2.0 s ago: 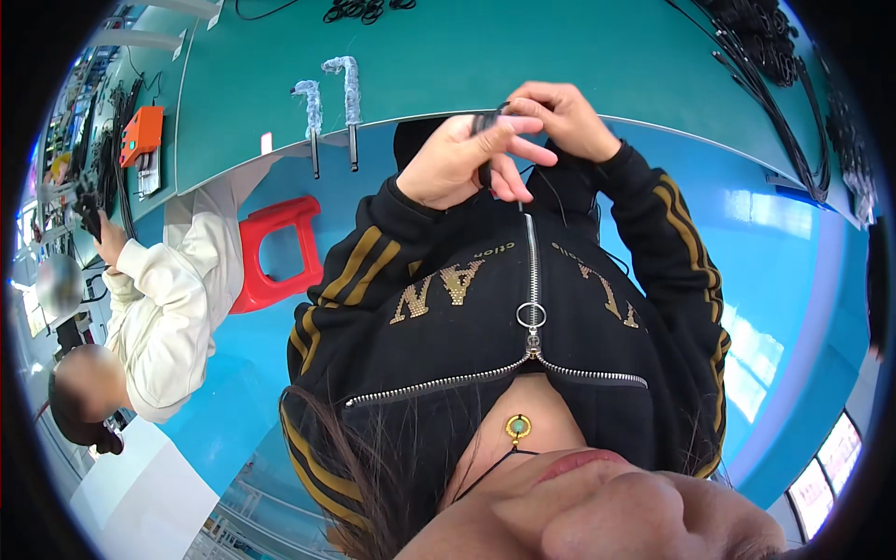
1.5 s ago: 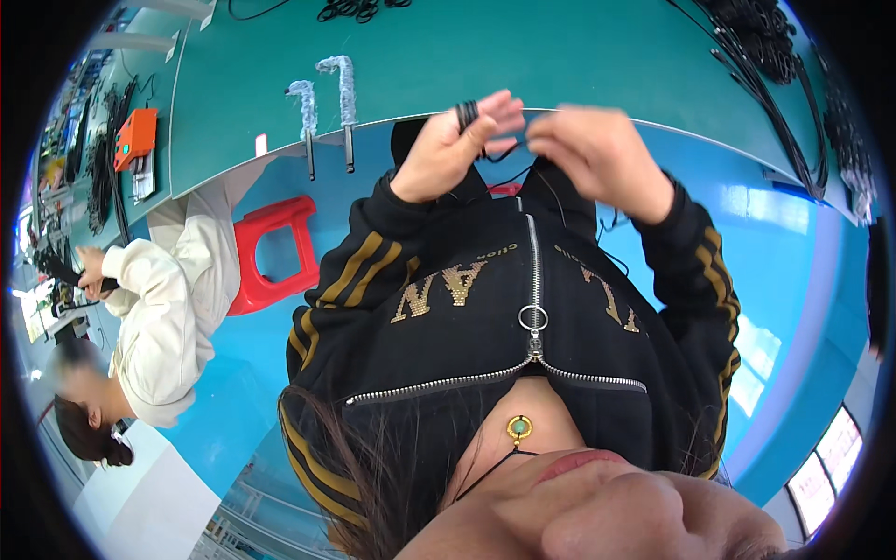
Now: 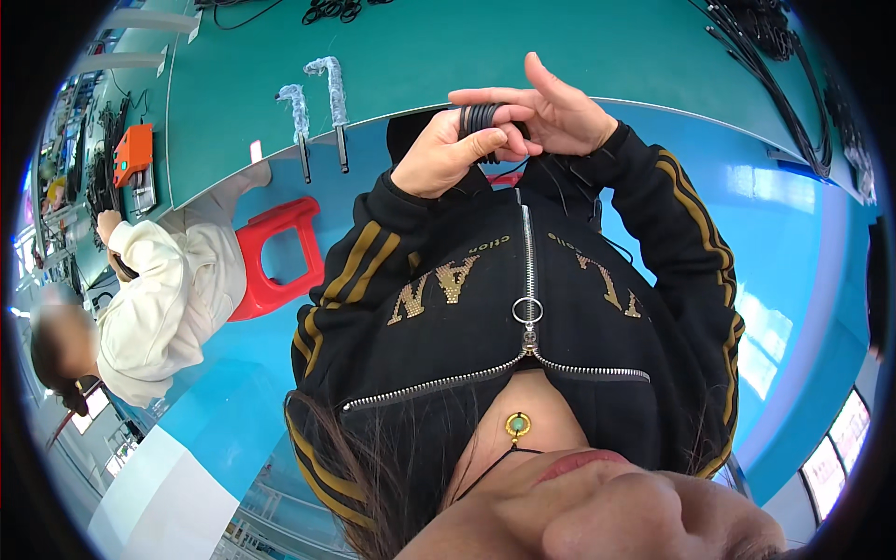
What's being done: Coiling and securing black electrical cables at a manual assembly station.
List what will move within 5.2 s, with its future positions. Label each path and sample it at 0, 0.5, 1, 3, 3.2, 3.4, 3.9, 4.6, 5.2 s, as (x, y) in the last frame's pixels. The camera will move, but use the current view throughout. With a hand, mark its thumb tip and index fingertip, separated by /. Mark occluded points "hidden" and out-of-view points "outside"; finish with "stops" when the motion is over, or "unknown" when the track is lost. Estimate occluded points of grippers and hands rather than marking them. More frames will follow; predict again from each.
black cable: (479, 126) (488, 123) (489, 107) (489, 110) (483, 110) (470, 104) (425, 89) (340, 95) (425, 75)
black elastic band: hidden hidden hidden hidden hidden hidden hidden (400, 46) (477, 104)
left hand: (505, 128)/(528, 119) (515, 133)/(537, 109) (510, 129)/(523, 128) (506, 134)/(509, 136) (501, 134)/(505, 139) (490, 126)/(497, 137) (445, 114)/(452, 116) (362, 100)/(367, 97) (450, 85)/(458, 95)
right hand: (532, 55)/(460, 101) (545, 47)/(451, 95) (468, 125)/(444, 109) (505, 80)/(481, 66) (491, 93)/(460, 78) (479, 106)/(445, 86) (409, 98)/(395, 83) (408, 41)/(415, 43) (509, 99)/(486, 101)

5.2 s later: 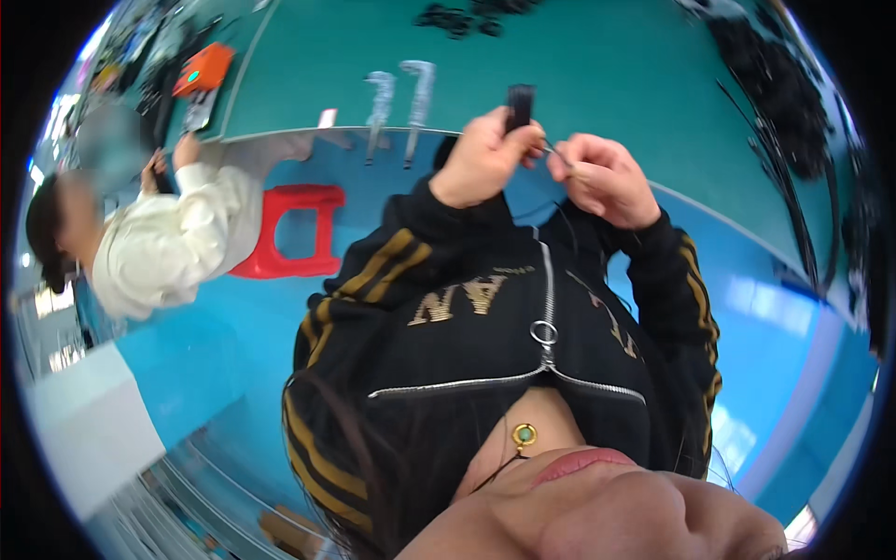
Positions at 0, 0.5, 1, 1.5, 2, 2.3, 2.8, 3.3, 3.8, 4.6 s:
black cable: (518, 112) (563, 171) (533, 134) (549, 149) (560, 188) (563, 183) (569, 172) (562, 149) (562, 150) (585, 135)
black elastic band: (554, 153) (561, 160) (530, 141) (545, 153) (556, 191) (561, 186) (565, 175) (563, 164) (560, 152) (585, 136)
left hand: (536, 129)/(538, 139) (563, 184)/(556, 196) (542, 153)/(541, 172) (533, 167)/(543, 166) (540, 190)/(549, 194) (546, 180)/(556, 189) (548, 190)/(553, 188) (540, 186)/(543, 177) (552, 182)/(553, 174) (572, 170)/(577, 157)
right hand: (583, 158)/(562, 153) (585, 162)/(552, 124) (583, 127)/(573, 114) (561, 141)/(547, 132) (572, 176)/(560, 169) (573, 166)/(565, 161) (579, 155)/(570, 151) (557, 157)/(542, 146) (581, 141)/(552, 135) (589, 138)/(576, 126)

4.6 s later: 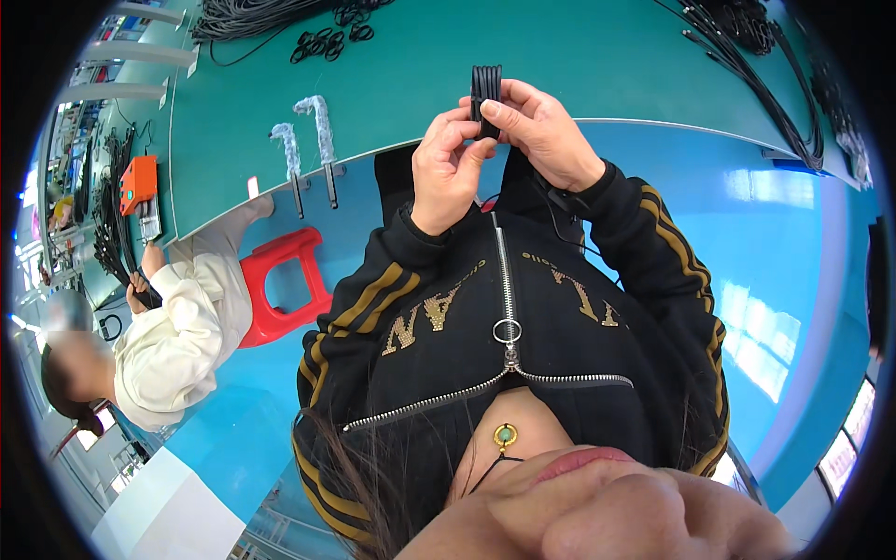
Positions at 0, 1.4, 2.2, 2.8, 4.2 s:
black cable: (486, 101) (721, 21) (708, 14) hidden hidden
small bunch of black cables: (781, 115) (781, 115) (774, 124) (769, 117) (762, 117)
left hand: (488, 142)/(488, 127) (532, 115)/(540, 88) (535, 121)/(541, 97) (516, 144)/(524, 116) (282, 22)/(284, 7)
right hand: (487, 104)/(474, 95) (716, 24)/(729, 22) (696, 19)/(715, 21) (711, 60)/(717, 64) outside

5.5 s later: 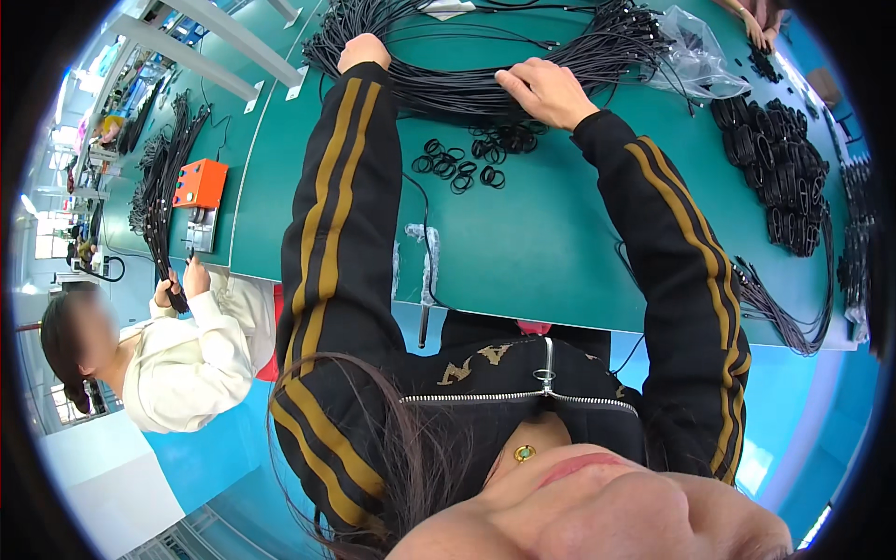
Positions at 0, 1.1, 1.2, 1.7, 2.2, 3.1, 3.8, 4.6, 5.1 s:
black cable: hidden (728, 327) (705, 340) (631, 388) (580, 357) (547, 375) (537, 347) (541, 343) (501, 301)
left hand: (377, 43)/(373, 46) (426, 297)/(410, 286) (479, 364)/(465, 353) (567, 420)/(559, 423) (562, 422)/(576, 446) (559, 375)/(588, 344) (557, 339)/(579, 302) (556, 343)/(576, 315) (517, 307)/(547, 271)

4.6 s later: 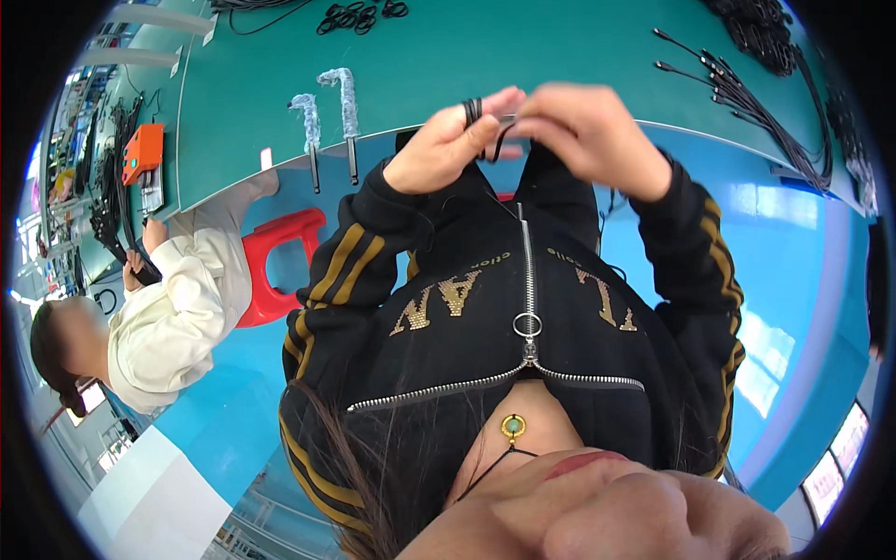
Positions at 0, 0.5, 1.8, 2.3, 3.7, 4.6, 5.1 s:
black cable: (479, 123) (417, 90) (478, 126) (491, 127) (492, 121) (489, 118) (415, 111)
left hand: (493, 110)/(517, 92) (421, 69)/(457, 44) (501, 133)/(526, 124) (516, 140)/(535, 134) (511, 150)/(519, 149) (507, 150)/(512, 158) (436, 123)/(446, 135)
right hand: (530, 137)/(518, 121) (521, 181)/(507, 170) (507, 95)/(475, 89) (501, 104)/(455, 111) (499, 110)/(474, 82) (470, 123)/(451, 101) (413, 41)/(401, 29)

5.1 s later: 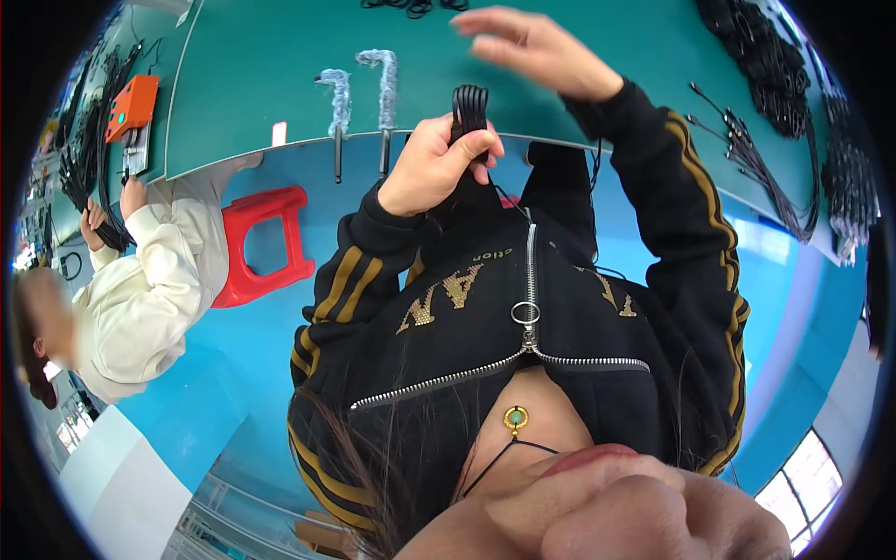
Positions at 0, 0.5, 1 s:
black cable: (470, 118) (441, 123) (471, 78)
black elastic band: hidden outside (518, 27)
left hand: (491, 136)/(496, 149) (460, 135)/(467, 146) (495, 84)/(500, 90)
right hand: (479, 43)/(465, 26) (476, 5)/outside (520, 23)/(516, 21)

